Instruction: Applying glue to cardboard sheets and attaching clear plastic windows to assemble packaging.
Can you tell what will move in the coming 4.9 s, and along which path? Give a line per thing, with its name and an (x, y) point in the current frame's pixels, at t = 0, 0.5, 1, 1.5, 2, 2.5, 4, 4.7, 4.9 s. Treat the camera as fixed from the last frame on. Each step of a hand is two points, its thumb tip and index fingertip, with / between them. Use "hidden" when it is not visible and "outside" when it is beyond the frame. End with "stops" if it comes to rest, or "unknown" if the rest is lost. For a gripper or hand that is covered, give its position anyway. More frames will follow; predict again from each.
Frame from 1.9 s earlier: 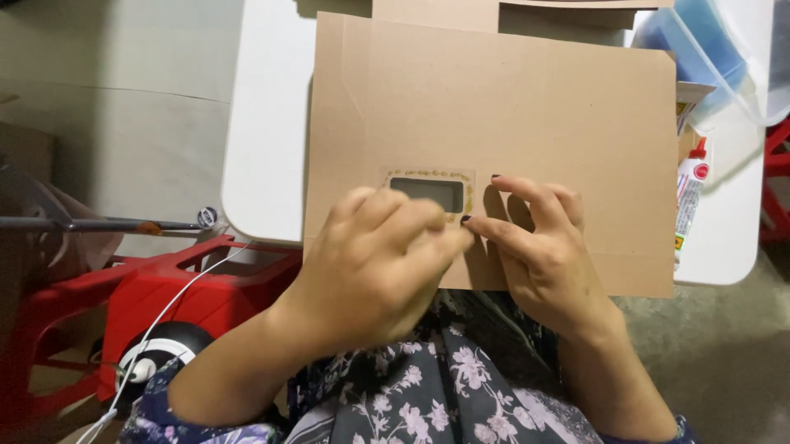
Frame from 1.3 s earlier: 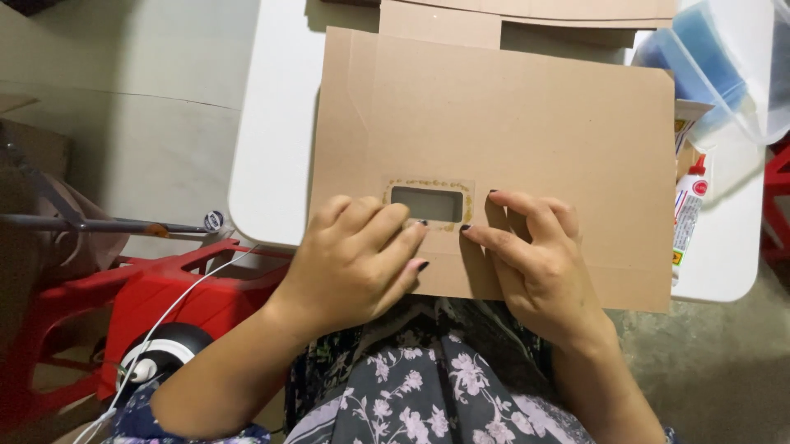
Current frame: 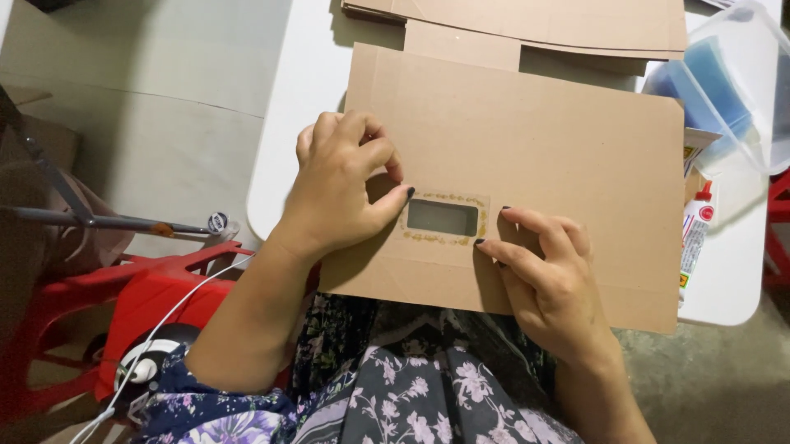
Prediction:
left hand: (407, 191)/(390, 183) (466, 194)/(436, 170) (485, 197)/(447, 164) (463, 184)/(436, 170) (405, 181)/(398, 175) (457, 191)/(429, 187) (401, 181)/(390, 186) stops
right hand: (507, 255)/(484, 247) (508, 255)/(484, 245) (510, 256)/(489, 224) (510, 257)/(487, 222) (510, 257)/(486, 222) (509, 257)/(485, 221) (499, 255)/(483, 245) (476, 254)/(458, 245) (442, 250)/(427, 240)

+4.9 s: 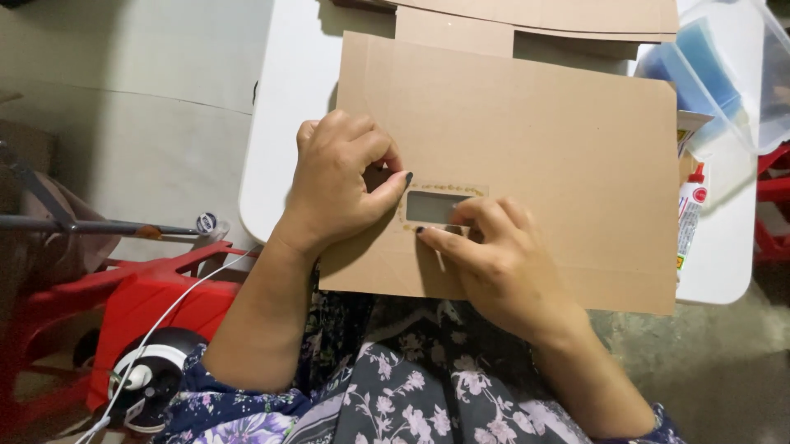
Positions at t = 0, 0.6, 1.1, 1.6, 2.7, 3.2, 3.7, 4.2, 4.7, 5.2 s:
left hand: (401, 174)/(387, 179) (399, 174)/(387, 179) (397, 174)/(386, 180) (396, 174)/(385, 181) (401, 178)/(389, 180) (374, 155)/(382, 126) (421, 240)/(428, 230) (451, 261)/(450, 237) (418, 242)/(426, 236) (390, 237)/(408, 211)
right hand: (442, 244)/(427, 234) (429, 238)/(405, 219) (490, 224)/(471, 196) (508, 243)/(486, 220) (508, 246)/(483, 235) (511, 220)/(505, 201) (514, 228)/(495, 222) (504, 227)/(482, 205) (473, 252)/(452, 239) (498, 246)/(477, 242)

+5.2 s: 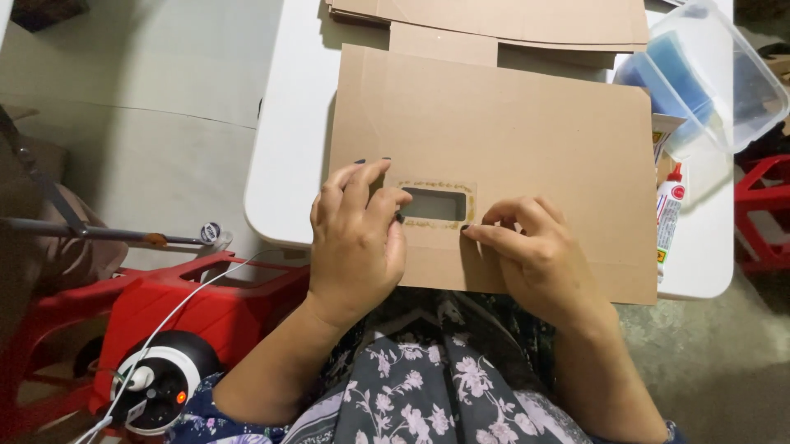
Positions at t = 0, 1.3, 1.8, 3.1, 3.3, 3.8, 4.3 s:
cardboard sheet with clear window: (492, 175) (492, 175) (492, 175) (527, 163) (521, 160) (504, 159) (564, 85)
left hand: (386, 227)/(403, 202) (379, 217)/(400, 188) (379, 219)/(402, 188) (337, 201)/(318, 147) (344, 198)/(349, 179) (327, 169)/(354, 169) (299, 170)/(333, 148)
right hand: (487, 235)/(467, 231) (495, 207)/(471, 194) (499, 220)/(477, 200) (669, 241)/(696, 246) (686, 238)/(706, 244) (668, 241)/(689, 214) (735, 191)/(748, 180)

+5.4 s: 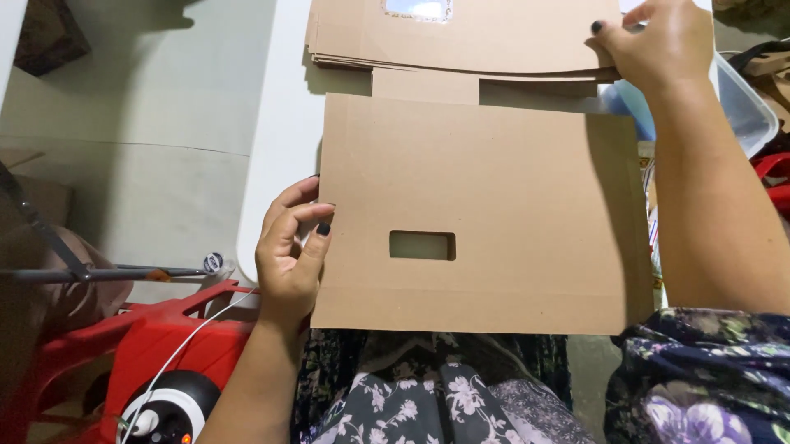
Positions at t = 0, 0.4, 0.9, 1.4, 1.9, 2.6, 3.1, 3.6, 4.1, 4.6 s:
cardboard sheet with clear window: (475, 27) (462, 55) stops
glue tube with red nozzle: (653, 257) (653, 257) (659, 241) (755, 287) (634, 269) (548, 226) (538, 247) (510, 239) (516, 236) (514, 221)
left hand: (325, 227)/(329, 213) (329, 231)/(331, 209) (330, 230)/(335, 208) (460, 353)/(434, 255) (434, 339)/(447, 257) (454, 351)/(428, 244) (444, 344)/(420, 264) stops
right hand: (599, 24)/(629, 25) (726, 173)/(726, 185) (650, 256)/(670, 229) (763, 284)/(761, 280) (633, 265)/(619, 234) (514, 233)/(504, 224) (515, 241)/(515, 228) (493, 249)/(493, 233) (487, 240)/(493, 230) (489, 226)/(489, 227)

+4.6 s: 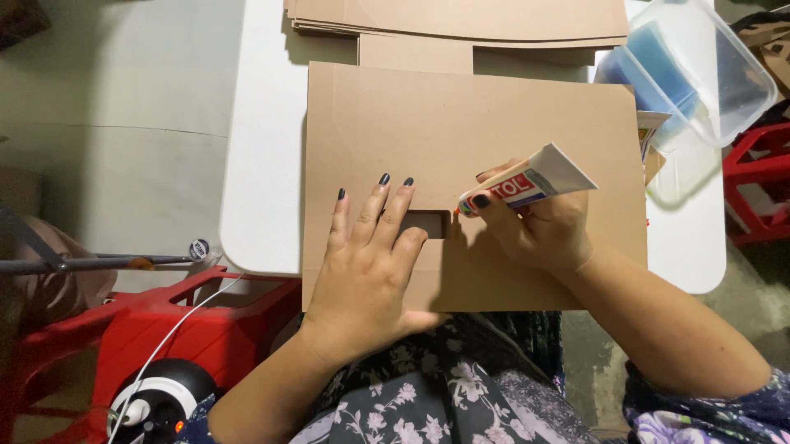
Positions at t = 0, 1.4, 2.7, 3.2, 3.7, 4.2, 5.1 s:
glue tube with red nozzle: (525, 184) (428, 168) (497, 169) (528, 158) (455, 167) (413, 184) (406, 220)
left hand: (441, 322)/(416, 240) (408, 287)/(369, 227) (405, 286)/(371, 233) (405, 287)/(370, 232) (406, 285)/(363, 203) stops
right hand: (486, 199)/(485, 201) (395, 191)/(395, 179) (457, 193)/(459, 191) (485, 182)/(483, 184) (412, 204)/(407, 185) (377, 206)/(382, 189) (369, 239)/(371, 224)

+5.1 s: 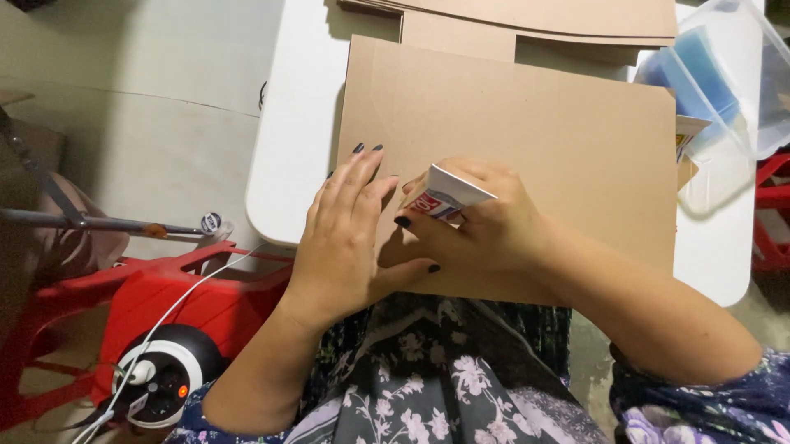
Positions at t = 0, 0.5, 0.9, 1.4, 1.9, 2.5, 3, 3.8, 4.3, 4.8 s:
glue tube with red nozzle: (442, 200) (460, 206) (488, 207) (526, 210) (553, 210) (685, 201) outside (687, 234) stops
clear plastic window piece: hidden hidden hidden hidden hidden hidden hidden hidden (706, 76) (642, 97)
left hand: (433, 263)/(395, 183) (434, 264)/(394, 183) (429, 263)/(396, 183) (431, 264)/(399, 183) (429, 257)/(399, 183) (429, 257)/(400, 184) (430, 259)/(403, 185) (425, 257)/(404, 185) (423, 168)/(416, 111) (545, 117)/(535, 66)
right hand: (406, 214)/(409, 200) (423, 222)/(425, 209) (446, 220)/(447, 209) (487, 221)/(477, 216) (506, 225)/(507, 210) (637, 205)/(648, 195) (771, 223)/(783, 193) (757, 160)/(761, 156) (720, 83)/(741, 84) (675, 87)/(673, 80)

